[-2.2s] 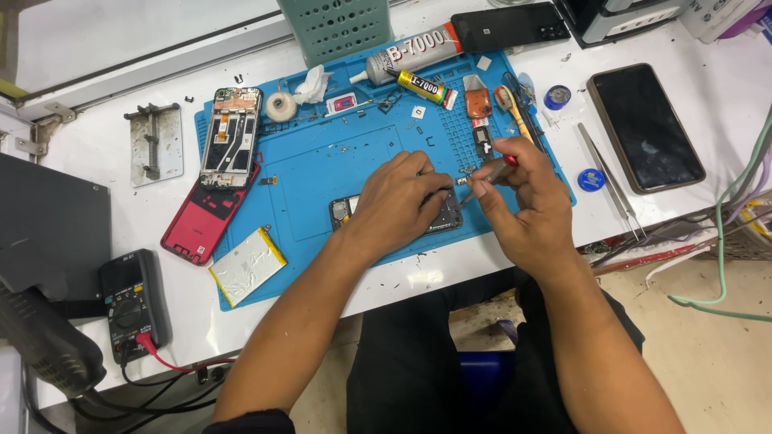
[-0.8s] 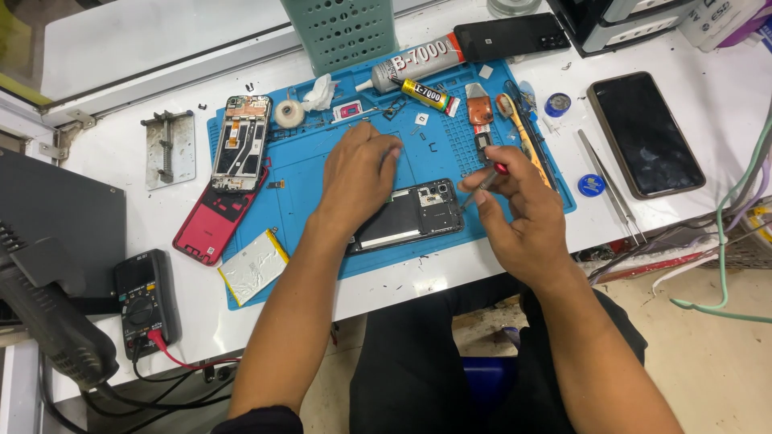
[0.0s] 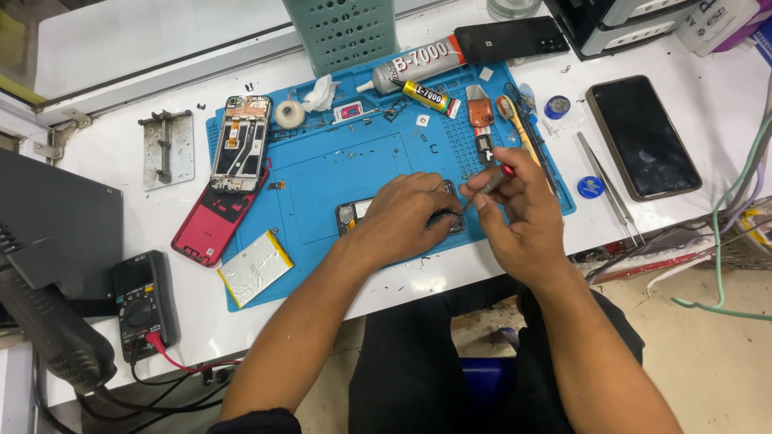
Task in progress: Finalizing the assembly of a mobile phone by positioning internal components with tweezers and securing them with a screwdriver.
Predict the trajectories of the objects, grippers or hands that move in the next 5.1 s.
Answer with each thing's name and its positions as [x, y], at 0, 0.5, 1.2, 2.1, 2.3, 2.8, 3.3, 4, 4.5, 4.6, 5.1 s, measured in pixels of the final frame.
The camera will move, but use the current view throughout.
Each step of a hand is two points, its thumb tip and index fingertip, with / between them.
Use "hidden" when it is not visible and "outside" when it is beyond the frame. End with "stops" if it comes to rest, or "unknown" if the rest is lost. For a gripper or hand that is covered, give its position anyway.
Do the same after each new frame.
silver precision screwdriver with red cap: [487, 188] [488, 186] [510, 179] [512, 180] [510, 177] [493, 177] [469, 169] [466, 168] [476, 164] [471, 170] [477, 174]
left hand: [452, 220]/[456, 211] [452, 217]/[453, 212] [455, 211]/[448, 206] [384, 154]/[386, 157] [397, 160]/[398, 155] [437, 206]/[440, 186] [438, 208]/[444, 187] [438, 209]/[444, 189] [440, 209]/[447, 189] [441, 209]/[445, 193] [446, 209]/[448, 199]
right hand: [477, 197]/[498, 148] [479, 195]/[500, 148] [501, 185]/[546, 135] [503, 181]/[549, 135] [501, 179]/[549, 134] [487, 181]/[520, 137] [458, 175]/[469, 137] [462, 176]/[463, 139] [465, 174]/[480, 127] [470, 178]/[473, 137] [467, 182]/[481, 138]

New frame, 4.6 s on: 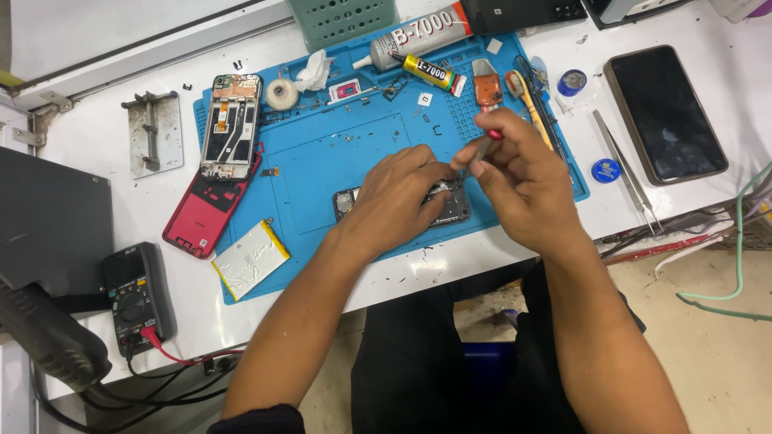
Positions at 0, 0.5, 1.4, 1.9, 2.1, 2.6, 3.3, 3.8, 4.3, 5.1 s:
silver precision screwdriver with red cap: [478, 156] [484, 160] [489, 160] [499, 156] [504, 144] [491, 143] [480, 137] [476, 137] [476, 140] [494, 136]
left hand: [445, 196]/[448, 179] [449, 196]/[452, 185] [446, 192]/[453, 181] [447, 188]/[449, 182] [422, 166]/[421, 162] [388, 149]/[392, 145] [387, 139]/[392, 135] [443, 175]/[449, 164] [445, 192]/[449, 163] [448, 198]/[449, 164]
right hand: [476, 164]/[481, 118] [474, 168]/[490, 119] [484, 166]/[506, 116] [493, 164]/[533, 110] [500, 154]/[541, 101] [483, 149]/[513, 100] [473, 140]/[486, 96] [466, 145]/[483, 93] [464, 150]/[487, 89] [486, 140]/[521, 80]

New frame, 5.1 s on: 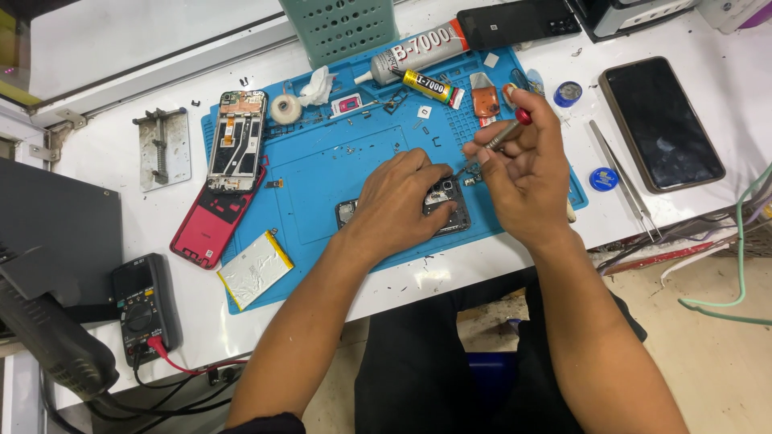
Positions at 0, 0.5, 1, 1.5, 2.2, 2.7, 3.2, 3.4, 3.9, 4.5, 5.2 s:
silver precision screwdriver with red cap: [491, 146] [496, 143] [497, 148] [498, 148] [510, 145] [532, 140] [536, 139] [534, 140] [514, 149] [508, 153] [506, 153]
left hand: [448, 207]/[448, 174] [448, 203]/[448, 174] [447, 203]/[446, 172] [442, 201]/[445, 172] [443, 174]/[447, 174] [443, 167]/[440, 180] [446, 169]/[443, 181] [450, 166]/[440, 176] [451, 162]/[438, 172] [445, 170]/[452, 167] [448, 171]/[445, 174]
right hand: [484, 150]/[515, 93] [492, 147]/[530, 90] [496, 155]/[535, 101] [499, 155]/[539, 102] [511, 146]/[563, 102] [531, 140]/[588, 103] [535, 137]/[593, 102] [534, 139]/[592, 102] [510, 149]/[568, 105] [501, 156]/[554, 107] [500, 158]/[550, 108]

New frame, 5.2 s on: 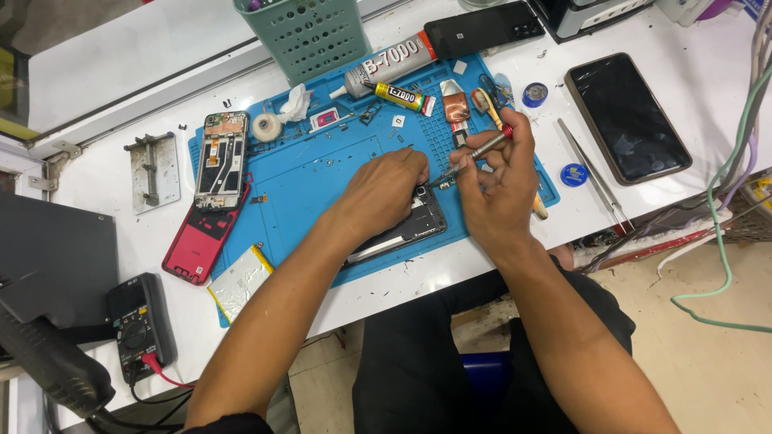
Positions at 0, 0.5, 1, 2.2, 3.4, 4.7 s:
left hand: [421, 176]/[420, 180] [426, 176]/[422, 180] [421, 176]/[415, 182] [414, 177]/[413, 185] [388, 162]/[392, 168] [406, 178]/[406, 186]
right hand: [468, 161]/[508, 111] [467, 162]/[505, 114] [467, 163]/[502, 114] [465, 165]/[497, 120] stops

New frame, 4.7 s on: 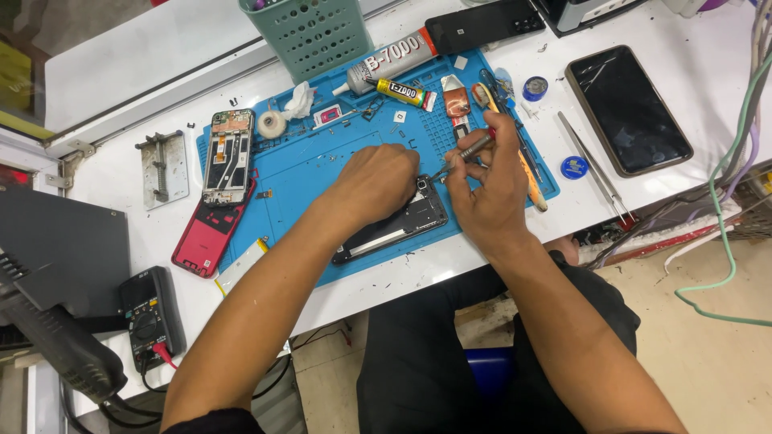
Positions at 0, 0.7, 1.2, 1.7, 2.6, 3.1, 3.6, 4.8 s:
silver precision screwdriver with red cap: [464, 154] [466, 154] [466, 148] [467, 150] [491, 142] [492, 143] [492, 142] [463, 192]
left hand: [406, 172]/[406, 180] [449, 284]/[430, 285] [437, 286]/[462, 286] [418, 183]/[425, 171] [421, 177]/[412, 183] [423, 180]/[413, 183] [424, 176]/[411, 180] [407, 173]/[397, 178]
right hand: [462, 159]/[491, 115] [464, 157]/[499, 110] [468, 153]/[499, 108] [470, 154]/[499, 112] [491, 143]/[538, 107] [491, 145]/[538, 110] [492, 143]/[540, 109] [460, 189]/[482, 214]

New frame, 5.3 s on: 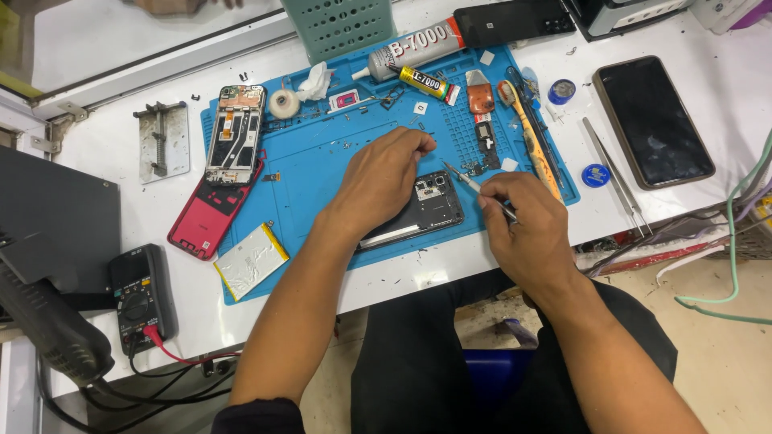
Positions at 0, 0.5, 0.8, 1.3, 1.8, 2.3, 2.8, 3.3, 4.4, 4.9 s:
silver precision screwdriver with red cap: [484, 194] [485, 198] [486, 197] [494, 190] [513, 187] [500, 189] [495, 177] hidden hidden hidden
left hand: [416, 154]/[430, 150] [427, 167]/[435, 152] [430, 173]/[436, 155] [430, 155]/[435, 166] [386, 140]/[393, 140] [420, 190]/[409, 160] [424, 242]/[416, 181] [426, 241]/[418, 177] [439, 204]/[438, 182] [438, 199]/[442, 184]
right hand: [486, 193]/[485, 192] [488, 195]/[485, 192] [489, 194]/[487, 192] [498, 188]/[505, 186] [512, 186]/[521, 176] [498, 192]/[491, 183] [480, 182]/[475, 178] [457, 156]/[459, 161] [440, 171]/[455, 148] [450, 172]/[461, 158]

